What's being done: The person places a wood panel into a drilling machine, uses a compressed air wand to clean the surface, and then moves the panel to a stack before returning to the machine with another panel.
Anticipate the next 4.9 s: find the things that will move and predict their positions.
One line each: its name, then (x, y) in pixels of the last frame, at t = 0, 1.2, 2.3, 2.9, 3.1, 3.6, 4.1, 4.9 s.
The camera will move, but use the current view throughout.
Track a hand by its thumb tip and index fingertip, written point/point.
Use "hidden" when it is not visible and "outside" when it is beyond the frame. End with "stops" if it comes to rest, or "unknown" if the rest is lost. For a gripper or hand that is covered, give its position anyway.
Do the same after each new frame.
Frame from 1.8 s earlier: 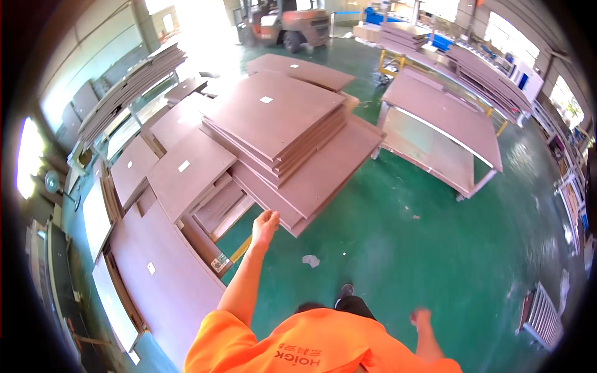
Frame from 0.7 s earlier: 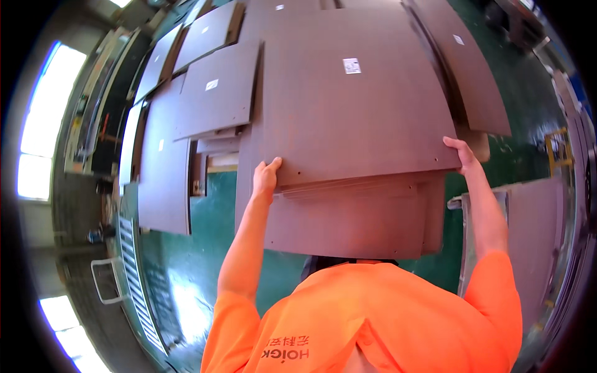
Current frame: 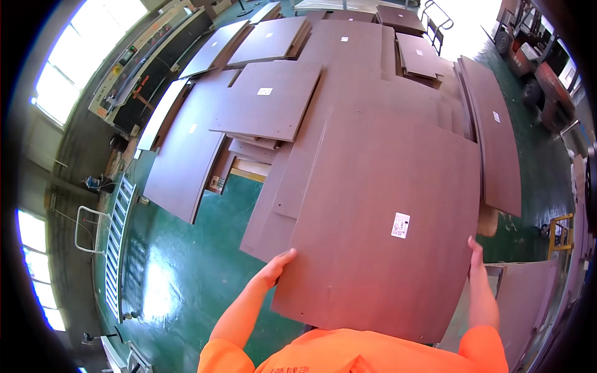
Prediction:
brown wood panel with white label: (387, 224) (161, 243) (88, 153) (99, 113) (104, 103) (114, 93) (117, 89) (124, 78)
left hand: (293, 249)/(304, 254) (143, 244)/(157, 227) (95, 166)/(101, 164) (103, 127)/(107, 127) (107, 119)/(111, 119) (114, 116)/(118, 117) (116, 110)/(120, 110) (123, 100)/(120, 104)
right hand: (471, 238)/(457, 236) (294, 221)/(294, 193) (116, 127)/(123, 125) (124, 91)/(127, 92) (128, 84)/(130, 86) (136, 80)/(137, 84) (137, 78)/(139, 81) (141, 73)/(145, 73)

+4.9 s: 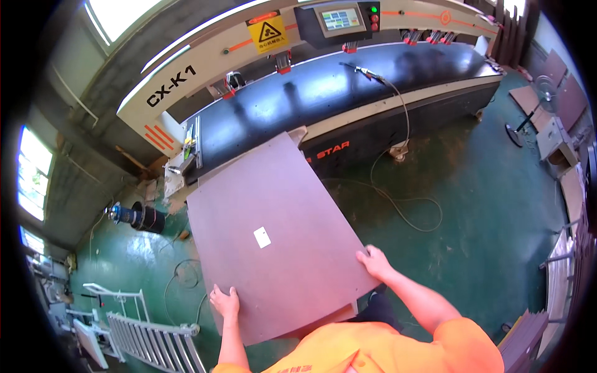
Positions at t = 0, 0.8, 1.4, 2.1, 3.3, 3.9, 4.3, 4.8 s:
brown wood panel with white label: (269, 238) (341, 156) (345, 136) (392, 99) (401, 74) (395, 70) (396, 69) (394, 73)
compressed air wand with hose: (368, 74) (368, 74) (364, 74) (453, 82) (435, 59) (437, 54) (424, 39) (454, 73)
left hand: (234, 287)/(216, 284) (305, 233)/(314, 236) (324, 186)/(331, 195) (364, 128)/(366, 138) (421, 119)/(413, 105) (415, 111)/(406, 98) stops
right hand: (357, 254)/(364, 251) (410, 147)/(411, 155) (369, 81)/(374, 75) (457, 89)/(456, 88) (433, 60)/(435, 64) (444, 53)/(438, 61) (431, 37)/(424, 46) (455, 71)/(456, 81)

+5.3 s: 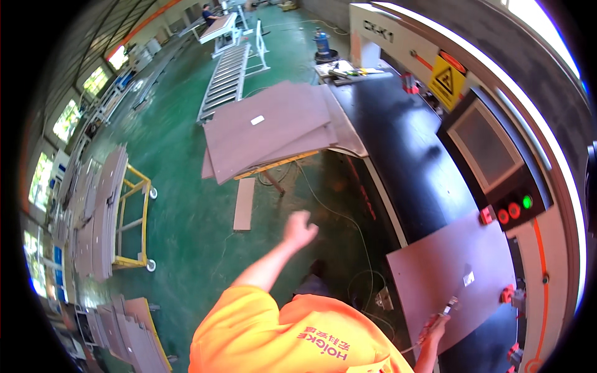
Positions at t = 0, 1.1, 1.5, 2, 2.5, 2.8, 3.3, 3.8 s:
brown wood panel with white label: (261, 123) (292, 133) (354, 126) (377, 112) (379, 112) (378, 108) (389, 113) (383, 105)
compressed air wand with hose: (449, 310) (321, 181) (358, 181) (380, 177) (375, 176) (371, 171) (382, 184) (377, 193)
left hand: (312, 226)/(307, 215) (263, 205)/(262, 210) (322, 183)/(322, 187) (352, 170)/(349, 178) (339, 143)/(343, 139) (336, 136)/(352, 130) (345, 141)/(365, 139) (346, 136)/(354, 130)
right hand: (447, 316)/(431, 319) (323, 187)/(317, 199) (343, 186)/(346, 193) (367, 179)/(372, 182) (362, 180)/(366, 183) (358, 175)/(372, 175) (370, 189)/(377, 188) (369, 195)/(364, 199)

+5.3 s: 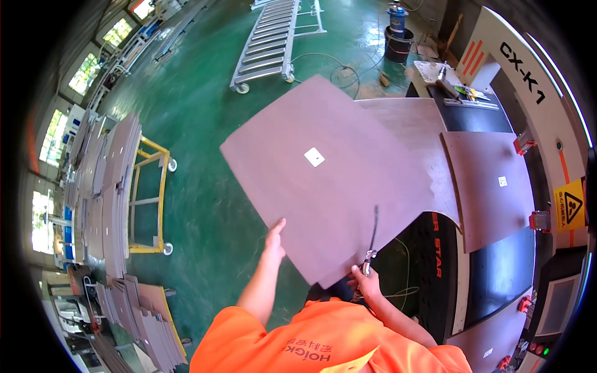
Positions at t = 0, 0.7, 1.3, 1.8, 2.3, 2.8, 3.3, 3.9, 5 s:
brown wood panel with white label: (490, 185) (490, 185) (503, 188) (496, 186) (501, 186) (491, 189) (492, 192) (493, 197) (493, 197)
small stack of brown wood panels: (319, 168) (336, 156) (340, 118) stops
compressed air wand with hose: (369, 257) (431, 239) (425, 339) (424, 361) (419, 372) (412, 363) (433, 341) (447, 327) outside
left hand: (284, 217)/(288, 217) (276, 177)/(275, 178) (438, 206)/(459, 201) (450, 202)/(467, 205) (519, 164)/(517, 144) (461, 167)/(461, 142) (457, 190)/(468, 175) (519, 178)/(517, 176) (452, 325)/(446, 320)
right hand: (358, 264)/(362, 266) (426, 243)/(417, 253) (422, 344)/(408, 351) (422, 363)/(409, 362) outside/(411, 367) (412, 366)/(398, 356) (432, 344)/(416, 338) (446, 331)/(429, 328) outside

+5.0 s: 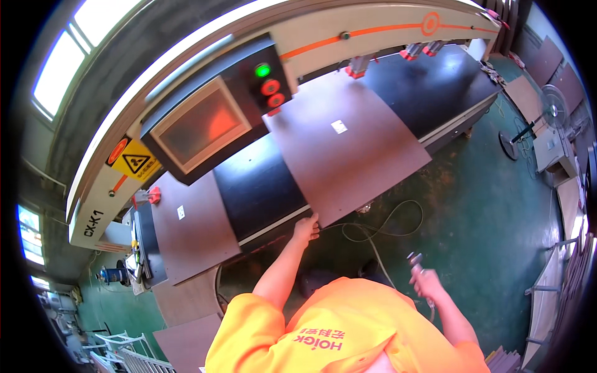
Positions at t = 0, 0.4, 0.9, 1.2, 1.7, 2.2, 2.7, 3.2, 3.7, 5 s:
brown wood panel with white label: (340, 138) (357, 138) (395, 142) (390, 138) (368, 162) (366, 135) (349, 130) (345, 130) (342, 135) (342, 137)
compressed air wand with hose: (416, 264) (435, 226) (465, 191) (463, 157) (411, 111) (423, 158) (414, 141) (412, 141) (422, 136) (416, 163)
left hand: (316, 214)/(315, 219) (360, 223)/(360, 228) (324, 188)/(304, 185) (330, 213)/(321, 220) (399, 250)/(396, 255) (402, 208)/(391, 191) (377, 198)/(366, 174) (374, 200)/(363, 176) (376, 196)/(365, 171) (419, 286)/(407, 294)
right hand: (418, 268)/(416, 282) (437, 229)/(431, 246) (466, 184)/(462, 199) (462, 150)/(462, 166) (416, 116)/(423, 127) (426, 158)/(433, 172) (416, 141)/(420, 156) (413, 142)/(418, 156) (422, 135)/(426, 150) (413, 162)/(419, 175)

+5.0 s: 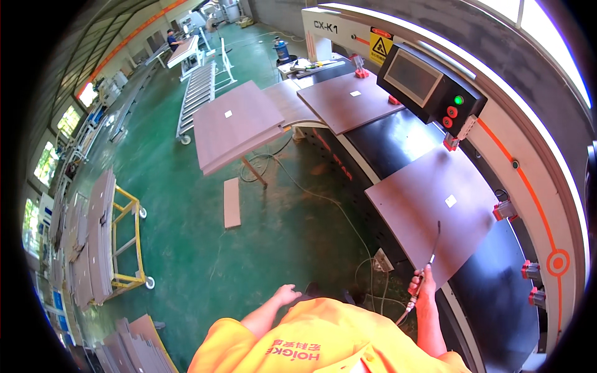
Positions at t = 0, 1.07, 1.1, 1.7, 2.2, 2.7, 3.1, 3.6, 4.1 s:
compressed air wand with hose: (427, 269) (387, 275) (392, 276) (394, 267) (383, 256) (371, 252) (400, 253) (414, 243) (496, 194)
left hand: (301, 295)/(293, 286) (267, 283)/(264, 278) (268, 281)/(264, 276) (271, 278)/(268, 273) unknown
right hand: (428, 266)/(416, 275) (386, 278)/(374, 288) (391, 279)/(379, 288) (394, 265)/(384, 276) (379, 258)/(374, 267) (368, 257)/(365, 267) (398, 255)/(390, 265) (413, 248)/(404, 256) (494, 199)/(480, 202)

